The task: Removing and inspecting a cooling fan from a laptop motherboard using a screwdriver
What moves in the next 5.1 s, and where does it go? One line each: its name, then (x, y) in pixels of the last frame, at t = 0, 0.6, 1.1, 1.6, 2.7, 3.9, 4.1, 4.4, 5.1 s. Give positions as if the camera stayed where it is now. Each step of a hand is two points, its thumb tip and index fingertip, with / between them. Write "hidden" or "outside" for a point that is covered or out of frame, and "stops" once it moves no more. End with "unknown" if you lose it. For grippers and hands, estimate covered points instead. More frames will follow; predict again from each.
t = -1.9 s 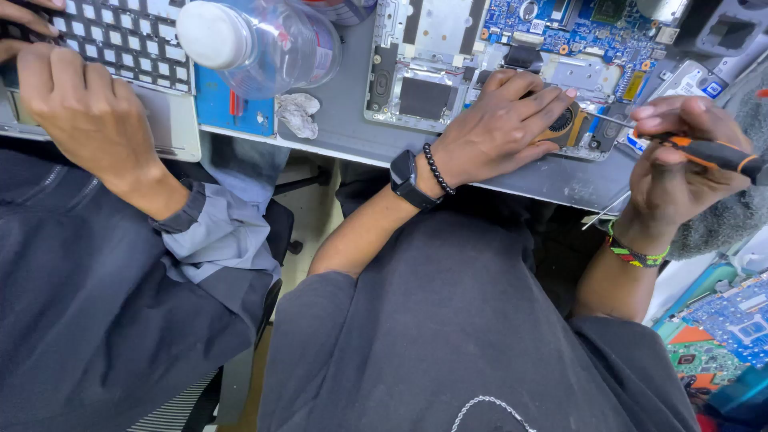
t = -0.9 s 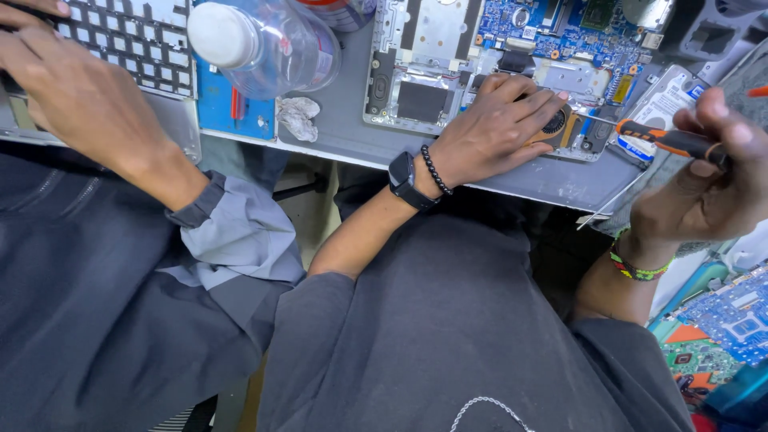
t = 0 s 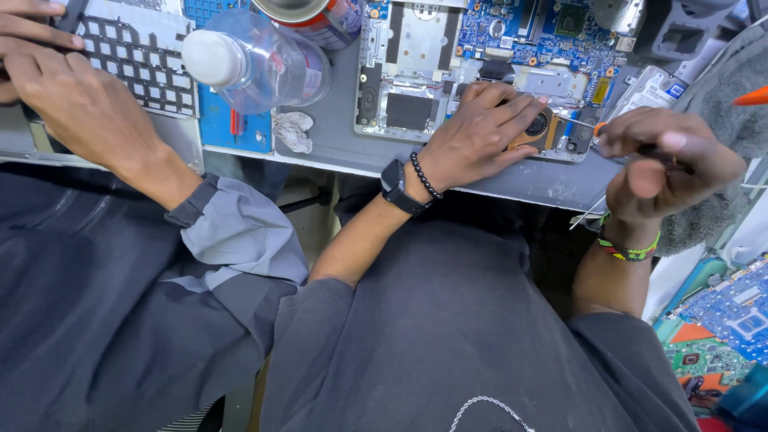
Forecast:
orange and black screwdriver: (614, 133) (645, 125) (624, 128) (625, 133) (613, 125) (629, 141) (599, 155) (611, 144) (621, 138)
right hand: (644, 180)/(672, 145) (624, 98)/(745, 113) (656, 146)/(702, 120) (595, 106)/(637, 110) (585, 111)/(640, 127) (598, 124)/(622, 131) (572, 129)/(614, 152) (564, 145)/(598, 109) (609, 133)/(603, 125)

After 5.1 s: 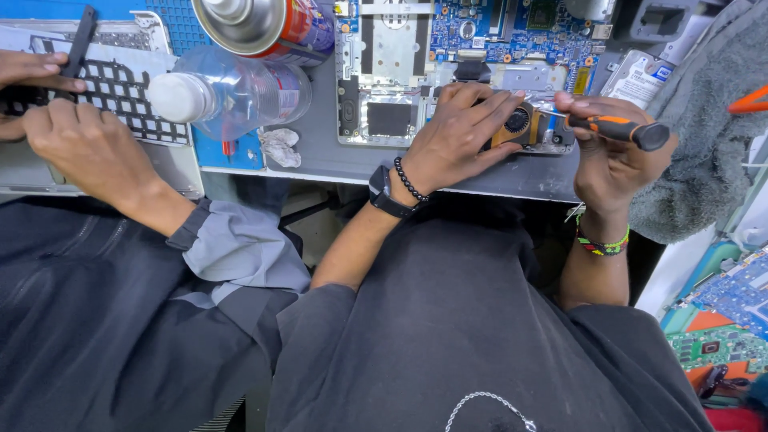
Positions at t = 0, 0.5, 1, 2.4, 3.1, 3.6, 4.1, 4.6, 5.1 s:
orange and black screwdriver: (594, 124) (596, 129) (602, 141) (609, 169) (614, 132) (602, 126) (600, 128) (589, 131) (600, 125)
left hand: (520, 146)/(523, 92) (519, 145)/(521, 91) (518, 143)/(519, 88) (516, 147)/(517, 91) (516, 149)/(522, 90) (517, 147)/(522, 92) (517, 147)/(522, 93) (589, 181)/(597, 105) (608, 140)/(630, 116)
right hand: (580, 120)/(575, 111) (549, 123)/(576, 105) (533, 135)/(592, 121) (597, 148)/(598, 151) (602, 133)/(629, 110) (594, 119)/(611, 109) (596, 118)/(604, 110) (558, 116)/(595, 123) (571, 160)/(590, 130)

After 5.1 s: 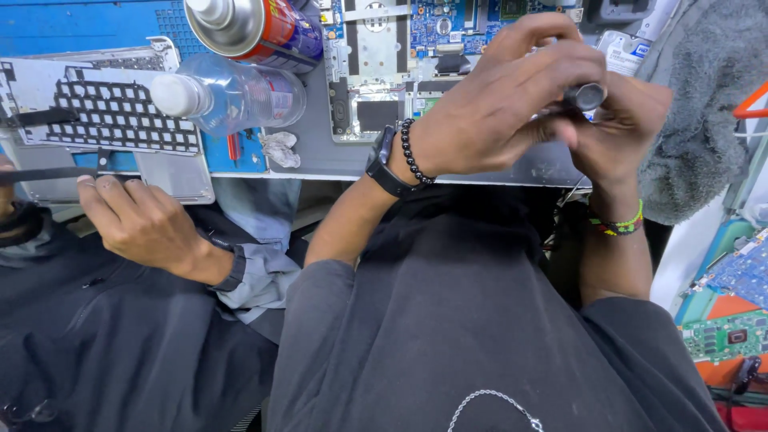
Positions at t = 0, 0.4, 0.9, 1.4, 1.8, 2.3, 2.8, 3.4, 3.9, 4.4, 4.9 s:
orange and black screwdriver: (576, 98) (581, 105) (587, 112) (586, 112) (587, 115) (585, 113) (585, 112) (604, 110) (661, 135) (552, 144) (542, 156)
copper and black laptop cooling fan: hidden hidden hidden hidden hidden hidden hidden (504, 112) (505, 116) (514, 136) (509, 131)
left hand: (579, 108)/(597, 83) (550, 91)/(625, 40) (567, 104)/(601, 91) (579, 99)/(610, 96) (570, 97)/(618, 76) (553, 105)/(635, 76) (565, 97)/(623, 68) (522, 155)/(508, 79) (506, 124)/(515, 102) (519, 167)/(538, 155) (517, 169)/(524, 158)
right hand: (553, 136)/(575, 109) (556, 93)/(579, 128) (545, 113)/(563, 82) (601, 120)/(593, 107) (559, 95)/(603, 135) (577, 99)/(598, 133) (554, 100)/(583, 126) (561, 105)/(587, 94) (646, 145)/(647, 114) (569, 129)/(537, 105) (557, 129)/(532, 108)

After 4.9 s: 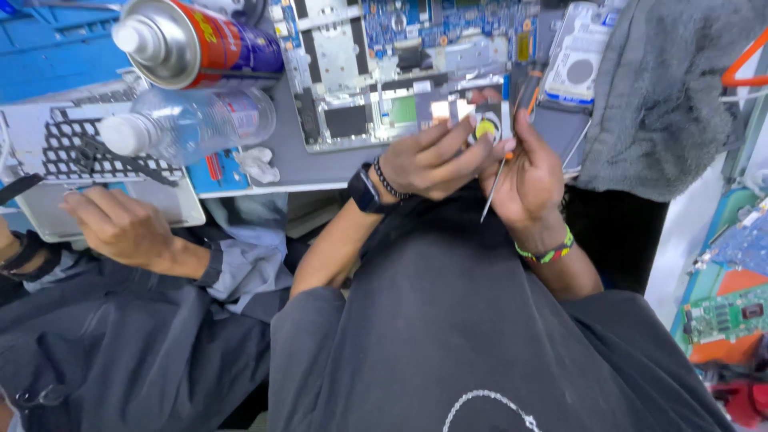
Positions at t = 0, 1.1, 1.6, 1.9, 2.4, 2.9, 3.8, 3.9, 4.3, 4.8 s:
orange and black screwdriver: (512, 144) (515, 138) (527, 138) (522, 129) (522, 122) (523, 122) (524, 132) (523, 131) (540, 169) (546, 168)
copper and black laptop cooling fan: (473, 122) (465, 144) (462, 146) (462, 143) (467, 141) (470, 136) (472, 140) (472, 139) (481, 193) (480, 197)
left hand: (483, 162)/(490, 149) (454, 145)/(450, 105) (458, 150)/(451, 108) (455, 143)/(448, 102) (454, 141)/(453, 108) (460, 147)/(452, 112) (462, 146)/(454, 126) (459, 145)/(453, 125) (464, 192)/(470, 192) (465, 207)/(469, 190)
right hand: (525, 115)/(496, 96) (508, 138)/(479, 119) (506, 141)/(502, 121) (492, 141)/(493, 115) (508, 127)/(495, 117) (515, 123)/(503, 127) (519, 124)/(507, 134) (520, 125)/(506, 134) (528, 194)/(516, 170) (535, 196)/(518, 166)

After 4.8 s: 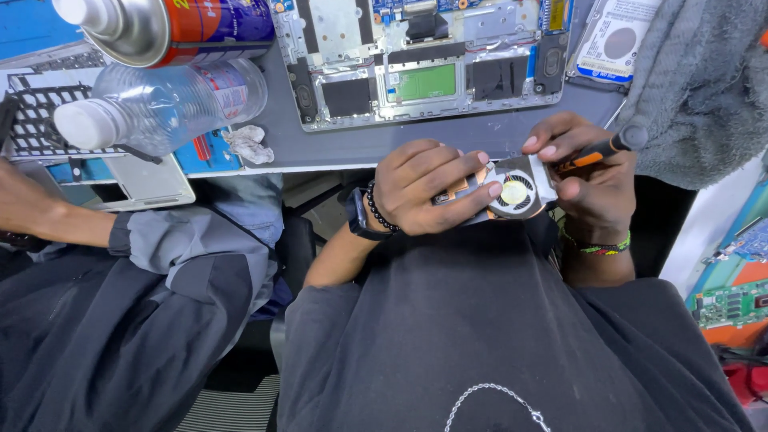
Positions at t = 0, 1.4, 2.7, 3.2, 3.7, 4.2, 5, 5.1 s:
orange and black screwdriver: (582, 160) (608, 195) (532, 257) (583, 242) (573, 144) (604, 123) (575, 116) (594, 121)
copper and black laptop cooling fan: (504, 192) (392, 173) (461, 258) (505, 241) (491, 143) (525, 143) (506, 128) (505, 132)
left hand: (488, 204)/(495, 186) (390, 187)/(393, 177) (471, 282)/(465, 266) (530, 290)/(535, 289) (498, 138)/(495, 128) (472, 96)/(461, 49) (448, 91)/(458, 71) (465, 100)/(458, 81)
right hand: (567, 191)/(548, 155) (616, 205)/(579, 166) (501, 252)/(496, 247) (540, 231)/(546, 229) (533, 136)/(540, 126) (567, 122)/(572, 113) (570, 102)/(563, 88) (567, 106)/(585, 85)

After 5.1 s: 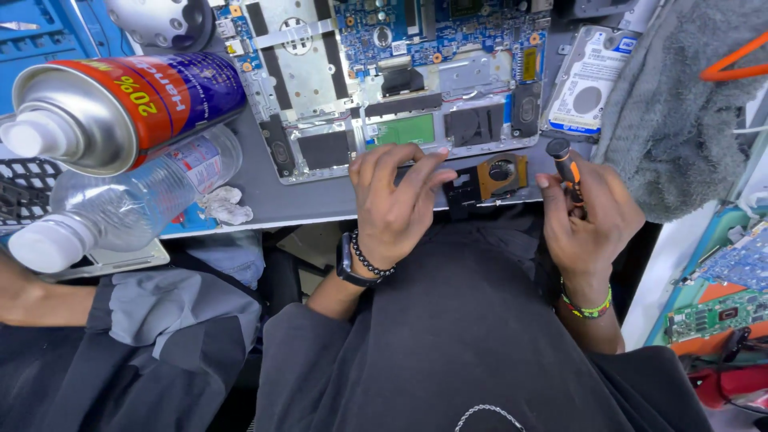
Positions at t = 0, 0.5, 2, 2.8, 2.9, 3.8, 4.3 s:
orange and black screwdriver: (572, 182) (435, 208) (400, 169) (405, 164) (404, 165) (354, 225) (339, 243)
gray fluffy towel: (682, 110) (682, 110) (587, 103) (580, 105) (578, 103) (685, 131) (767, 152)
left hand: (452, 169)/(445, 153) (453, 212)/(466, 154) (428, 170)/(438, 129) (430, 168)/(451, 145) (430, 169)/(451, 146) (345, 212)/(366, 171) (361, 235)/(345, 194)
right hand: (546, 167)/(561, 150) (568, 181)/(588, 157) (516, 154)/(483, 137) (503, 147)/(472, 140) (505, 153)/(475, 150) unknown

